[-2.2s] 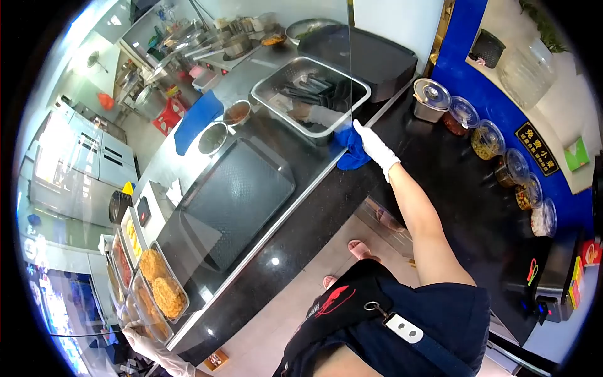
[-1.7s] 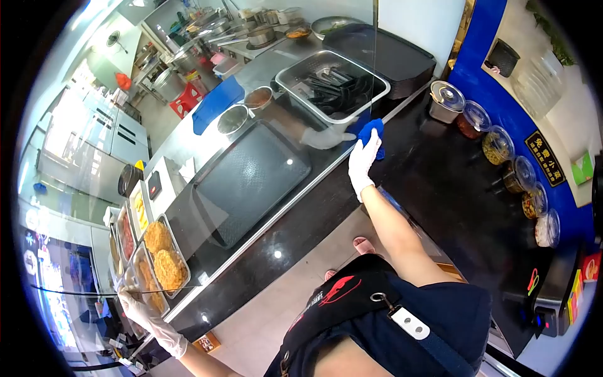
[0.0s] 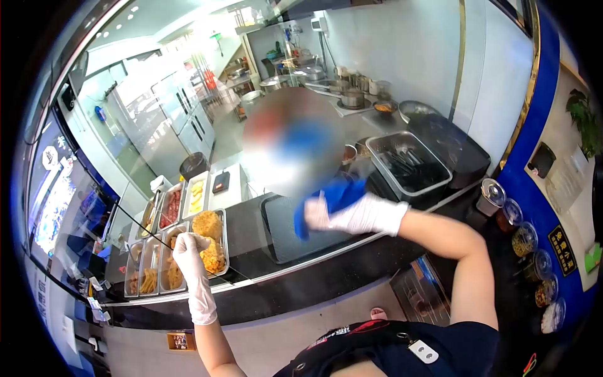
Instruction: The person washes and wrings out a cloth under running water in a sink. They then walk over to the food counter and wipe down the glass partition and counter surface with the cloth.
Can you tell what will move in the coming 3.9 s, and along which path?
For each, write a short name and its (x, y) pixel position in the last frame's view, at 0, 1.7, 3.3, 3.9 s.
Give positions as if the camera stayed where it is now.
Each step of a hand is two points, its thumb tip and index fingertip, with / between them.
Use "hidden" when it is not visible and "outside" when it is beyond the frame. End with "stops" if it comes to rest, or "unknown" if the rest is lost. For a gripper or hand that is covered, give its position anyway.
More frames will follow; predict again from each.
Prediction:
blue cleaning cloth: (327, 202) (295, 249) (344, 234) hidden
left hand: (186, 232)/(198, 240) (218, 214)/(242, 221) (234, 213)/(241, 214) (230, 212)/(238, 212)
right hand: (331, 178)/(308, 186) (287, 257)/(282, 253) (341, 242)/(335, 239) (368, 46)/(371, 5)

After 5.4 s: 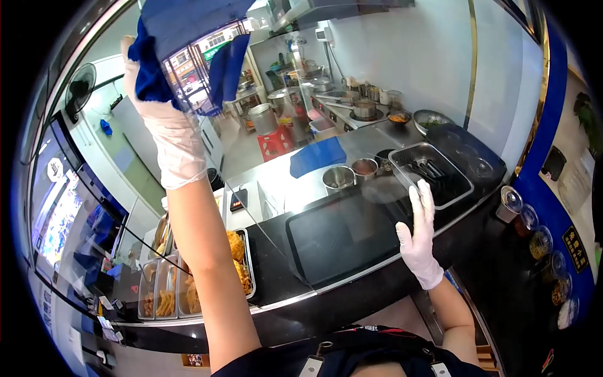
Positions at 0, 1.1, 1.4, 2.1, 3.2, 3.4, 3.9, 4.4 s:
blue cleaning cloth: (165, 52) (291, 88) (406, 183) (423, 94) (429, 201) (426, 102) (378, 261) (394, 109)
left hand: (132, 48)/(166, 16) (280, 79)/(301, 67) (398, 166)/(409, 162) (413, 45)/(442, 66) (425, 184)/(435, 190) (415, 80)/(437, 77) (395, 245)/(403, 251) (372, 93)/(399, 90)
right hand: (398, 222)/(414, 189) (387, 234)/(411, 187) (407, 233)/(424, 187) unknown

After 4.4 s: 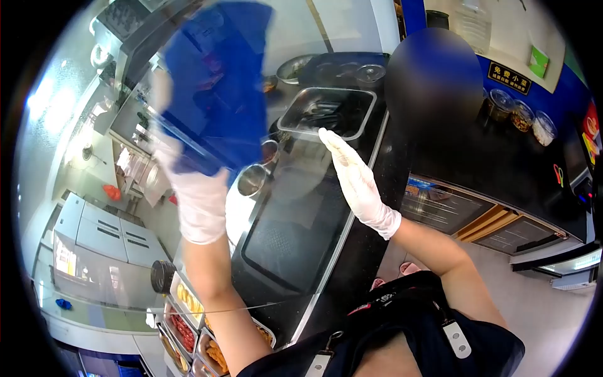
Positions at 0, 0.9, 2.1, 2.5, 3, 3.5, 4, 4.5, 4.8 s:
blue cleaning cloth: (217, 90) (320, 266) (326, 247) (336, 230) (315, 265) (296, 322) (402, 214) (394, 34) (308, 26)
left hand: (171, 98)/(211, 63) (317, 255)/(326, 263) (325, 231)/(333, 234) (336, 217)/(344, 215) (320, 252)/(326, 253) (276, 311)/(288, 307) (387, 203)/(380, 204) (361, 208)/(344, 215) (357, 194)/(339, 216)
right hand: (352, 166)/(330, 134) (360, 158)/(328, 145) (339, 150)/(359, 102) (346, 141)/(359, 103) (336, 155)/(358, 105) (380, 153)/(369, 123) (384, 190)/(383, 216) (395, 40)/(390, 29) (320, 19)/(306, 14)

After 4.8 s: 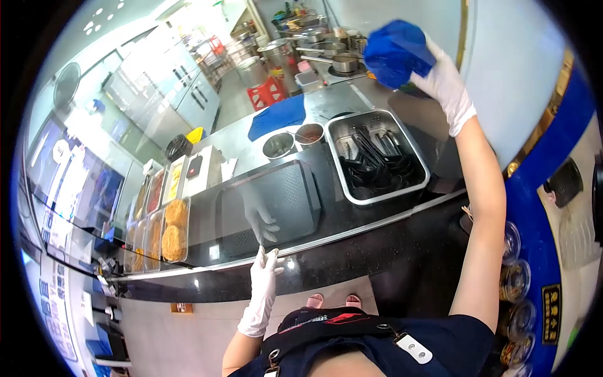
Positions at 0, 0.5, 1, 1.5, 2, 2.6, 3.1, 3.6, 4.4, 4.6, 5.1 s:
blue cleaning cloth: (397, 54) (338, 117) (350, 179) (411, 199) (427, 166) (418, 202) (436, 127) hidden (48, 255) (43, 220) (116, 255)
left hand: (275, 252)/(262, 247) (278, 245)/(272, 242) (280, 244)/(276, 241) (277, 248)/(272, 242) (278, 257)/(268, 244) (229, 270)/(227, 262) (181, 278)/(175, 272) (182, 267)/(179, 261) (199, 264)/(196, 256) (193, 276)/(190, 266) (175, 295)/(176, 290)
right hand: (416, 55)/(408, 36) (374, 140)/(353, 110) (364, 168)/(346, 167) (405, 195)/(402, 204) (445, 170)/(431, 153) (421, 200)/(422, 187) (446, 121)/(443, 102) unknown

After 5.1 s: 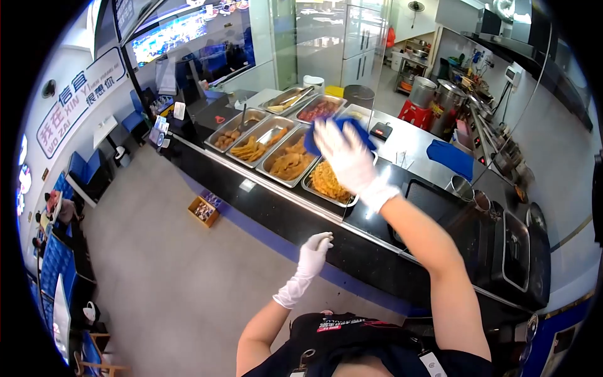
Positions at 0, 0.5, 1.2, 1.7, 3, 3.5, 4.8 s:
blue cleaning cloth: (334, 137) (305, 48) (295, 172) hidden (225, 148) hidden (174, 85)
left hand: (326, 240)/(330, 234) (283, 261)/(278, 251) (286, 186)/(277, 165) (256, 188)/(249, 174) (192, 225)/(194, 220) (188, 186)/(192, 182) (171, 155)/(177, 153)
right hand: (334, 156)/(321, 133) (316, 46)/(307, 28) (308, 177)/(293, 163) (245, 132)/(229, 117) (221, 156)/(214, 150) (186, 78)/(173, 69) (177, 94)/(171, 91)

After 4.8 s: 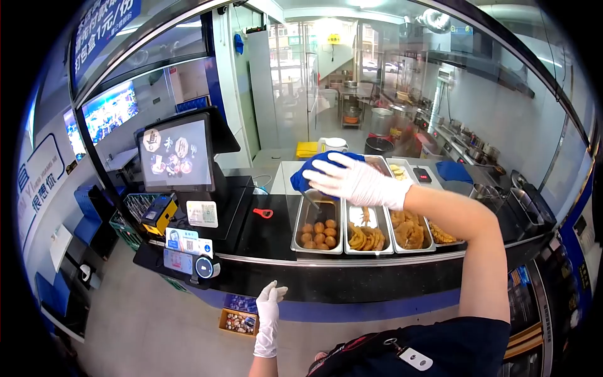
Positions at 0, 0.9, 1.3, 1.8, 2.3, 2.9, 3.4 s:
blue cleaning cloth: (320, 172) (308, 243) (290, 174) (300, 192) (314, 214) (430, 26) hidden
left hand: (273, 288)/(277, 281) (261, 251)/(262, 243) (267, 204)/(268, 195) (276, 189)/(285, 191) (280, 194)/(287, 194) (284, 186)/(288, 198) (286, 185)/(290, 192)
right hand: (335, 188)/(316, 183) (320, 250)/(301, 241) (309, 196)/(291, 182) (327, 204)/(308, 191) (325, 230)/(309, 216) (436, 47)/(436, 33) (444, 56)/(449, 47)

